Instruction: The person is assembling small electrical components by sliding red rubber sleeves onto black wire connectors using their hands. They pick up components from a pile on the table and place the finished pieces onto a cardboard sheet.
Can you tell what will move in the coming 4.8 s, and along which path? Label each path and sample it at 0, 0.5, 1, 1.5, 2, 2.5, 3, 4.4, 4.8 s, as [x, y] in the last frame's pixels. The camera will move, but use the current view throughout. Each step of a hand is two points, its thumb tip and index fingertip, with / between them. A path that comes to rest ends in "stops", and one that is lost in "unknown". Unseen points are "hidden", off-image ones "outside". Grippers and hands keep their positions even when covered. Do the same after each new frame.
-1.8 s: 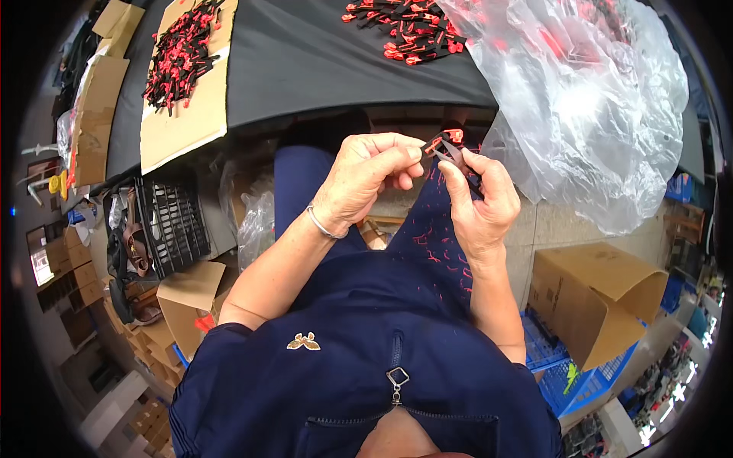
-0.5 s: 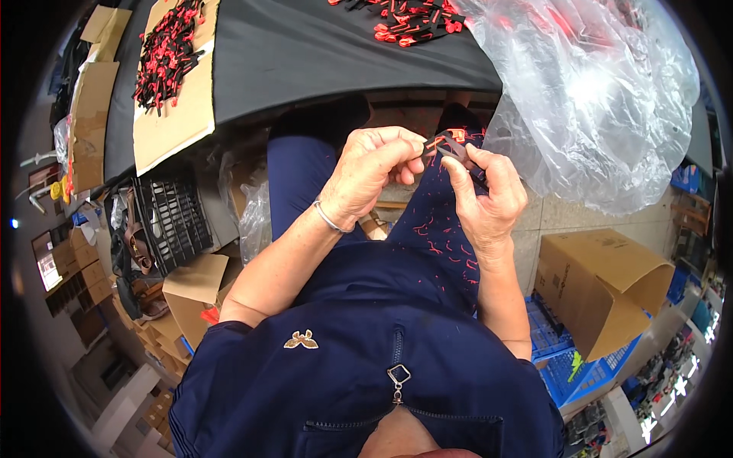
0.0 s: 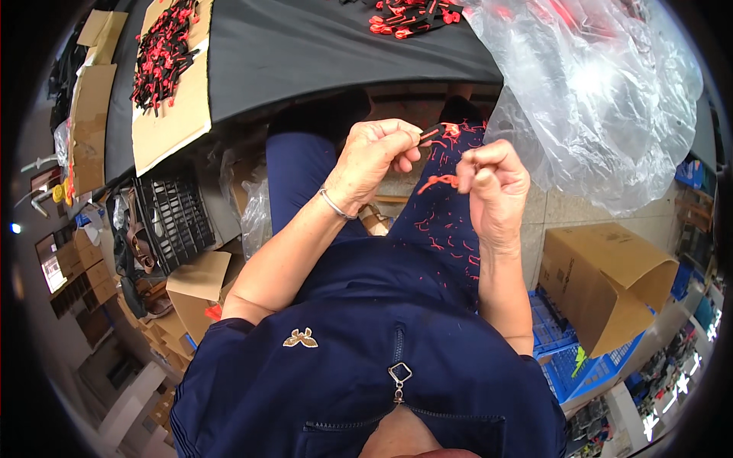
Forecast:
small metal thread snips: [476, 167] [468, 138] [478, 143] [462, 161] [452, 166] [462, 166] [495, 140] [472, 126] [466, 136]
small black and red strip: [436, 133] [443, 151] [452, 142] [445, 135] [440, 150] [443, 152] [396, 130] hidden hidden
small black and red strip: hidden hidden hidden hidden hidden hidden hidden [380, 73] [423, 145]
left hand: [414, 134]/[421, 140] [428, 164]/[435, 149] [433, 155]/[438, 153] [431, 150]/[432, 147] [424, 156]/[423, 158] [429, 159]/[429, 160] [373, 139]/[375, 136] [348, 76]/[355, 86] [406, 145]/[414, 142]
right hand: [467, 167]/[469, 154] [447, 137]/[448, 136] [456, 142]/[461, 134] [447, 165]/[467, 158] [442, 168]/[461, 163] [437, 166]/[460, 139] [478, 130]/[476, 137] [448, 128]/[447, 124] [439, 133]/[437, 137]

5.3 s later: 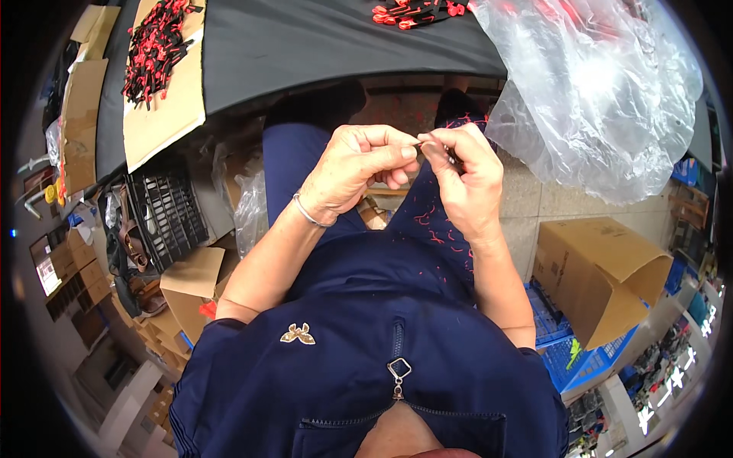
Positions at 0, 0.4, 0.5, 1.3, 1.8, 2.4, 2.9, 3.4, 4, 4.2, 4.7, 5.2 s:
small metal thread snips: [450, 155] [477, 128] [474, 138] [466, 135] [450, 143] [452, 161] [451, 158] [466, 144] [460, 141] [459, 141] [461, 139] [467, 150]
small black and red strip: hidden hidden hidden hidden hidden hidden hidden hidden outside outside outside [433, 130]
left hand: [410, 146]/[417, 150] [399, 141]/[407, 138] [397, 136]/[405, 136] [414, 149]/[419, 142] [417, 159]/[418, 155] [416, 155]/[421, 151] [417, 149]/[420, 145] [167, 59]/[194, 36] outside outside [340, 12]/[345, 12] [407, 140]/[421, 137]
right hand: [432, 152]/[432, 137] [458, 125]/[459, 115] [458, 138]/[467, 121] [454, 143]/[464, 136] [433, 145]/[441, 126] [439, 164]/[453, 156] [441, 155]/[452, 152] [456, 144]/[461, 139] [451, 142]/[455, 139] [449, 143]/[452, 139] [450, 140]/[453, 135] [453, 153]/[478, 142]

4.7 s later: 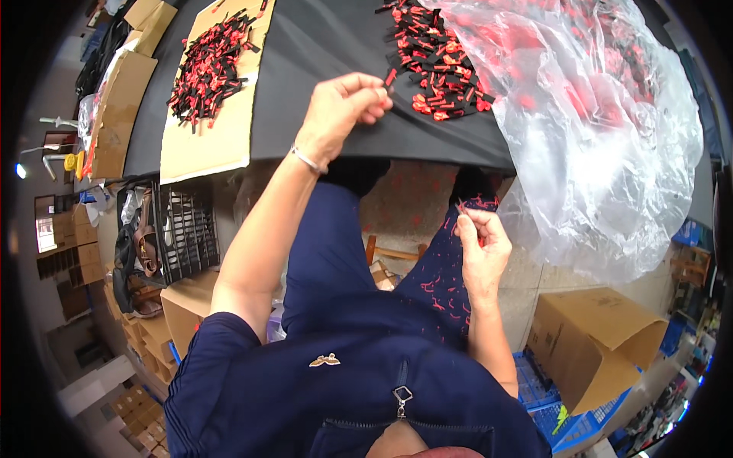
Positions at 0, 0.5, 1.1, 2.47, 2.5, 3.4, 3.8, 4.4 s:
small metal thread snips: [470, 219] [473, 232] [461, 234] [483, 238] [486, 238] [459, 226] [467, 231] [478, 227]
small black and red strip: [391, 79] [447, 212] [439, 216] [449, 233] [447, 232] [438, 218] [441, 216] [444, 212]
left hand: [382, 91]/[386, 89] [423, 219]/[436, 217] [417, 224]/[427, 224] [434, 233]/[436, 228] [433, 232]/[434, 228] [425, 222]/[434, 218] [420, 220]/[434, 223] [428, 216]/[438, 216]
right hand: [460, 219]/[463, 214] [460, 233]/[483, 226] [447, 237]/[466, 227] [465, 230]/[462, 241] [468, 230]/[465, 241] [450, 228]/[466, 222] [454, 231]/[470, 225] [459, 228]/[473, 223]

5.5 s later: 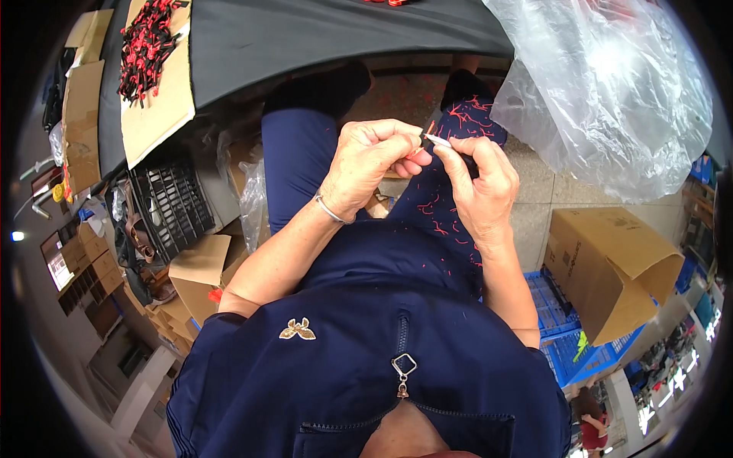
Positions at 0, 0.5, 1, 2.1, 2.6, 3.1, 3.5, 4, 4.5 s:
small metal thread snips: [450, 148] [466, 140] [464, 144] [466, 133] [472, 124] [454, 111] [467, 123] [461, 125] [483, 120]
small black and red strip: hidden hidden hidden hidden outside [412, 60] [439, 94] [441, 98] [439, 101]
left hand: [412, 137]/[426, 138] [414, 140]/[427, 135] [417, 143]/[432, 136] outside outside [385, 74]/[395, 74] [413, 105]/[420, 108] [418, 108]/[426, 113] [413, 112]/[423, 111]
right hand: [440, 151]/[458, 144] [453, 143]/[466, 136] [456, 145]/[471, 142] [452, 134]/[462, 127] [460, 125]/[470, 121] [430, 113]/[456, 94] [447, 126]/[470, 117] [447, 128]/[465, 122] [464, 123]/[486, 116]

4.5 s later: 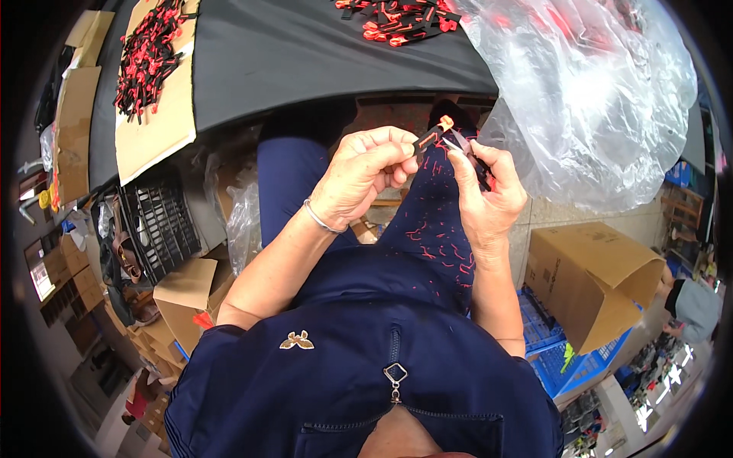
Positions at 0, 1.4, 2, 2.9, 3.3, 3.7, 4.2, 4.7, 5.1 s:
small metal thread snips: [468, 153] [461, 150] [452, 174] [462, 163] [456, 155] [455, 156] [457, 154] [464, 148] [481, 136]
small black and red strip: [431, 136] [434, 158] [436, 154] [183, 68] hidden hidden hidden hidden hidden
small black and red strip: hidden hidden hidden hidden hidden hidden hidden outside [419, 55]
small black and red strip: hidden hidden hidden hidden hidden [359, 3] [335, 3] [329, 3] [323, 2]
left hand: [408, 146]/[416, 146] [421, 159]/[425, 163] [422, 161]/[424, 161] [171, 92]/[191, 64] [346, 1]/outside [348, 2]/outside outside outside [411, 48]/[418, 53]
right hand: [452, 156]/[472, 149] [441, 152]/[441, 138] [439, 174]/[458, 168] [454, 164]/[462, 161] [450, 155]/[454, 151] [448, 156]/[452, 152] [448, 157]/[455, 153] [457, 146]/[461, 146] [449, 135]/[476, 118]

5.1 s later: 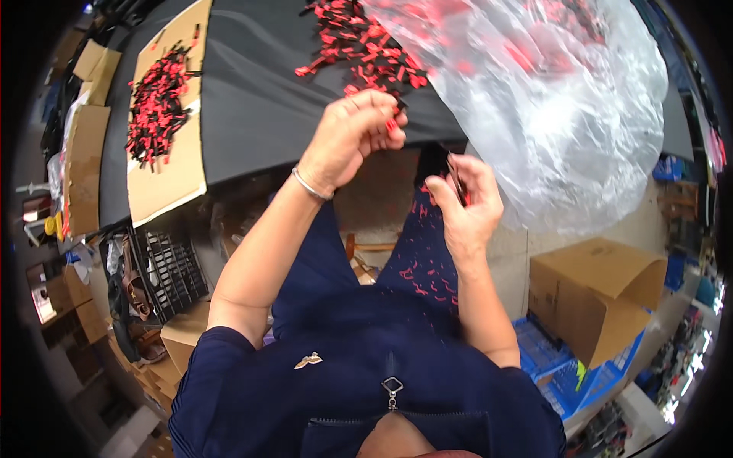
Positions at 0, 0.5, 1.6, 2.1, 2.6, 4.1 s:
small metal thread snips: [456, 179] [478, 191] [459, 219] [439, 243] [434, 242] [457, 216]
small black and red strip: [395, 112] [447, 206] [431, 223] [415, 237] [408, 238] [333, 145]
left hand: [388, 107]/[394, 111] [436, 210]/[437, 197] [425, 230]/[426, 222] [407, 240]/[414, 233] [400, 244]/[408, 242] [326, 162]/[329, 149]
right hand: [427, 181]/[450, 162] [460, 186]/[459, 194] [441, 219]/[441, 222] [432, 247]/[447, 237] [427, 249]/[442, 240] [443, 218]/[449, 206]

